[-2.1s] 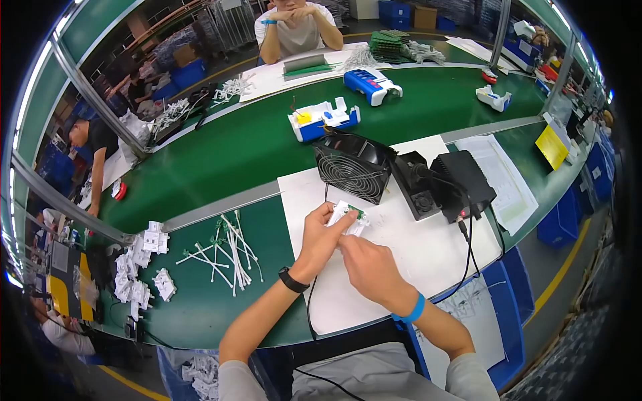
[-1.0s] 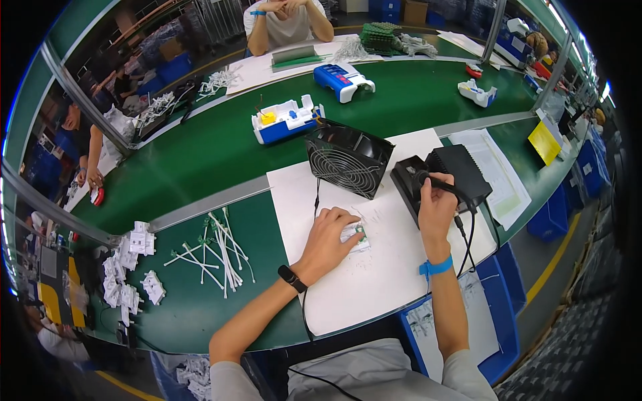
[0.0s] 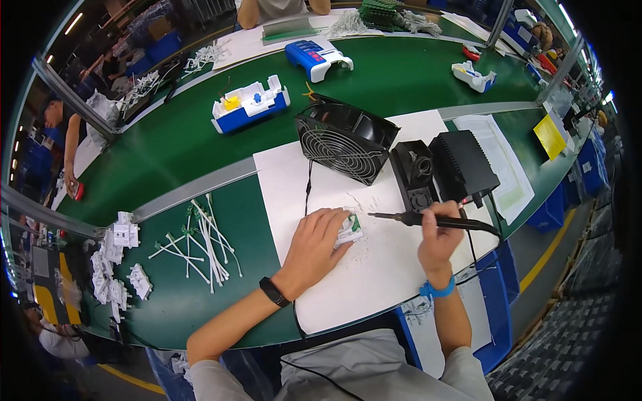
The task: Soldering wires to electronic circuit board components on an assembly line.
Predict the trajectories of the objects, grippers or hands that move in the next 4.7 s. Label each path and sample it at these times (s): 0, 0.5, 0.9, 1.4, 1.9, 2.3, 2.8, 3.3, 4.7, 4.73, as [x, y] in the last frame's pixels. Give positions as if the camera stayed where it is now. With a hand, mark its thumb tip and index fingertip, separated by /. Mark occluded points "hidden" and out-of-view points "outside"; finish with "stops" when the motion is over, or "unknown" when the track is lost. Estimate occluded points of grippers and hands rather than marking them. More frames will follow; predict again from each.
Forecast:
black soldering iron: [426, 220] [409, 229] [406, 226] [405, 226] [406, 229] [410, 235] [404, 238] [405, 236] [398, 233] [398, 233]
left hand: [348, 244]/[347, 214] [343, 247]/[350, 224] [342, 247]/[350, 225] [342, 248]/[349, 226] [338, 248]/[347, 227] [335, 247]/[347, 228] [334, 248]/[347, 227] [333, 248]/[346, 227] [355, 255]/[350, 234] [355, 255]/[350, 234]
right hand: [422, 211]/[426, 214] [408, 225]/[412, 227] [409, 220]/[414, 224] [410, 223]/[415, 224] [408, 226]/[415, 227] [414, 230]/[419, 230] [399, 237]/[406, 235] [402, 236]/[410, 235] [395, 232]/[407, 232] [395, 232]/[406, 231]

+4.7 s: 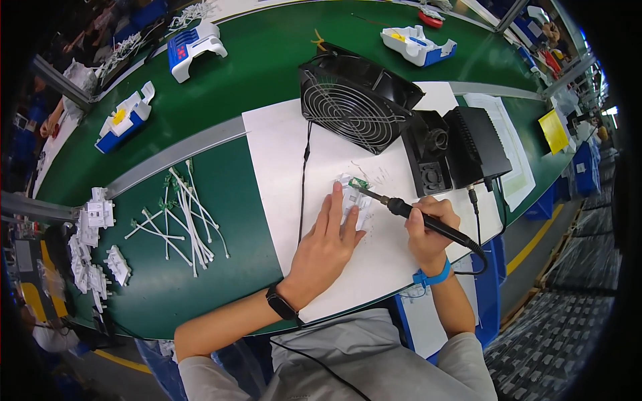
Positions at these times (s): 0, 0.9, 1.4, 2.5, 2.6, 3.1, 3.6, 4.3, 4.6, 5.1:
black soldering iron: [411, 213] [413, 213] [424, 212] [447, 216] [479, 211] [464, 151] [455, 140] stops
white plastic housing with wired green board: [353, 199] [353, 199] [355, 199] [356, 198] [355, 200] [357, 198] [360, 198] [310, 196] [222, 166] [222, 161]
left hand: [357, 232]/[352, 208] [357, 231]/[348, 210] [359, 232]/[350, 210] [359, 233]/[351, 209] [358, 233]/[350, 210] [361, 233]/[352, 210] [364, 233]/[353, 207] [323, 236]/[303, 215] [238, 193]/[205, 167] [126, 261]/[106, 267]
right hand: [404, 210]/[417, 210] [413, 207]/[423, 210] [430, 206]/[434, 210] [461, 210]/[461, 215] [490, 205]/[485, 212] [457, 143]/[459, 147] [445, 139]/[447, 136] [414, 212]/[423, 189] [291, 292]/[286, 261] [158, 261]/[144, 241]

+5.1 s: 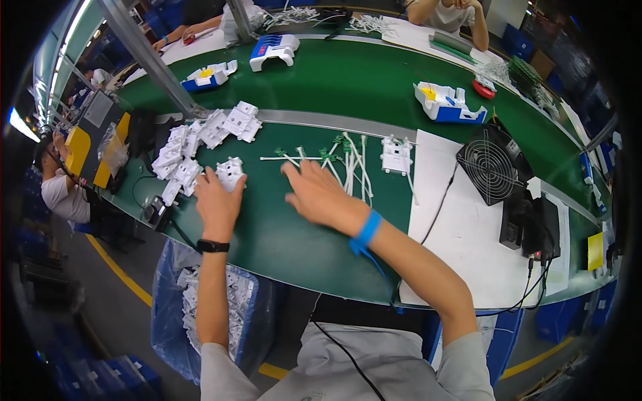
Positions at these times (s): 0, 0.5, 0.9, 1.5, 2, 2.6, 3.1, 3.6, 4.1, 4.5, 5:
black soldering iron: [534, 217] [534, 217] [534, 217] [534, 217] [534, 217] [534, 217] [534, 217] [534, 221] [532, 224] [530, 228] [532, 230]
white plastic housing: [230, 173] [238, 174] [272, 163] [323, 189] [375, 203] [443, 177] [464, 207] [464, 225] stops
small green circuit board with white wire: [282, 154] [285, 142] [285, 143] [338, 172] [390, 186] [462, 172] [479, 203] [475, 228] [471, 225] stops
left hand: [242, 178]/[211, 171] [250, 184]/[224, 166] [285, 184]/[254, 144] [327, 213]/[312, 165] [382, 191]/[382, 171] [450, 172]/[453, 158] [472, 209]/[473, 192] [468, 229]/[473, 210] [464, 228]/[473, 211] [459, 237]/[471, 206] [457, 234]/[472, 206]
right hand: [291, 194]/[292, 171] [289, 143]/[290, 145] [291, 142]/[299, 141] [340, 166]/[341, 166] [393, 187]/[388, 186] [463, 207]/[461, 186] [466, 243]/[472, 225] [527, 213]/[533, 213] [528, 217]/[529, 217] [525, 216]/[528, 221] [532, 220]/[530, 223]

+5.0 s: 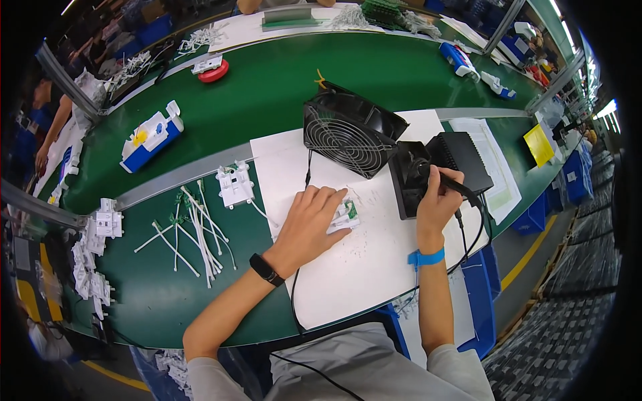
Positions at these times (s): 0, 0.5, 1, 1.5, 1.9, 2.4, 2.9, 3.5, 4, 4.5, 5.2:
black soldering iron: [439, 177] [430, 211] [409, 219] [407, 219] [408, 214] [408, 214] [411, 219] [406, 225] stops
left hand: [342, 229]/[344, 191] [331, 239]/[335, 203] [328, 240]/[343, 216] [325, 240]/[342, 217] [325, 239]/[341, 217] [325, 239]/[341, 217] [319, 234]/[342, 215] [313, 232]/[342, 215] [320, 235]/[343, 215] unknown
right hand: [434, 166]/[435, 170] [444, 202]/[438, 209] [418, 210]/[418, 220] [416, 211]/[417, 223] [418, 205]/[417, 217] [419, 203]/[418, 215] [421, 210]/[423, 223] [406, 220]/[409, 226] stops

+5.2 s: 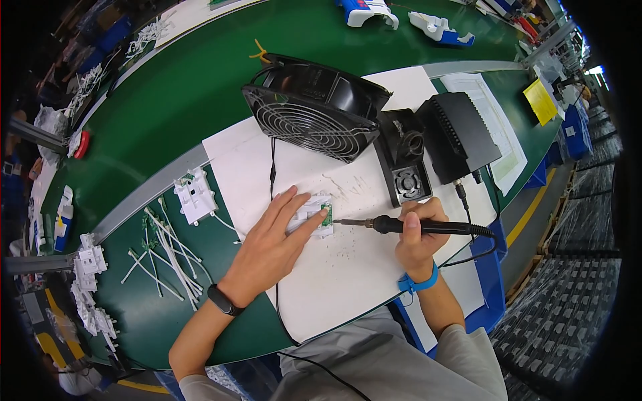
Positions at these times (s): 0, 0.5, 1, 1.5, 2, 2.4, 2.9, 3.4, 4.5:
black soldering iron: [401, 226] [409, 221] [411, 207] [401, 209] [408, 218] [391, 214] [381, 218] [381, 218] [398, 221]
small green circuit board with white wire: [327, 215] [327, 214] [322, 207] [315, 199] [311, 201] [310, 201] [307, 201] [308, 201] hidden
left hand: [300, 238]/[322, 213] [302, 236]/[320, 213] [320, 246]/[313, 215] [327, 248]/[315, 212] [332, 244]/[313, 216] stops
right hand: [403, 212]/[407, 219] [416, 209]/[413, 216] [421, 197]/[415, 202] [420, 213]/[407, 202] [419, 219]/[420, 204] [389, 210]/[399, 206] [378, 216]/[389, 212] [381, 213]/[393, 214] [405, 207]/[411, 218]

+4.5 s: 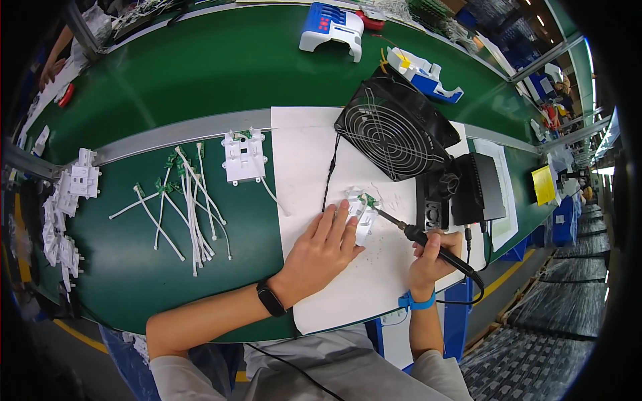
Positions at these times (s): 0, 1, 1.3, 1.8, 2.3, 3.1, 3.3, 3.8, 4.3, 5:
black soldering iron: [426, 241] [482, 212] [463, 195] [461, 188] stops
white plastic housing: hidden [361, 213] [359, 214] [363, 221] [268, 168] [247, 187] stops
small green circuit board with white wire: hidden [369, 199] [368, 201] [371, 210] [269, 150] [236, 169] [236, 169] [236, 169] [236, 169] hidden
white plastic housing: [84, 178] [84, 178] [84, 178] [84, 178] [84, 178] [84, 178] [85, 180] [88, 217] [78, 234] [118, 258]
small green circuit board with white wire: [138, 189] [138, 189] [138, 189] [138, 189] [138, 189] [138, 189] [138, 189] [133, 183] [95, 193] [136, 213]
right hand: [434, 231]/[433, 242] [495, 210]/[490, 218] [455, 182]/[456, 183] [438, 225]/[435, 219] [427, 232]/[420, 230] [298, 301]/[288, 295] [181, 273]/[159, 253] [133, 185]/[136, 174] [97, 200]/[100, 186] [138, 240]/[145, 220]

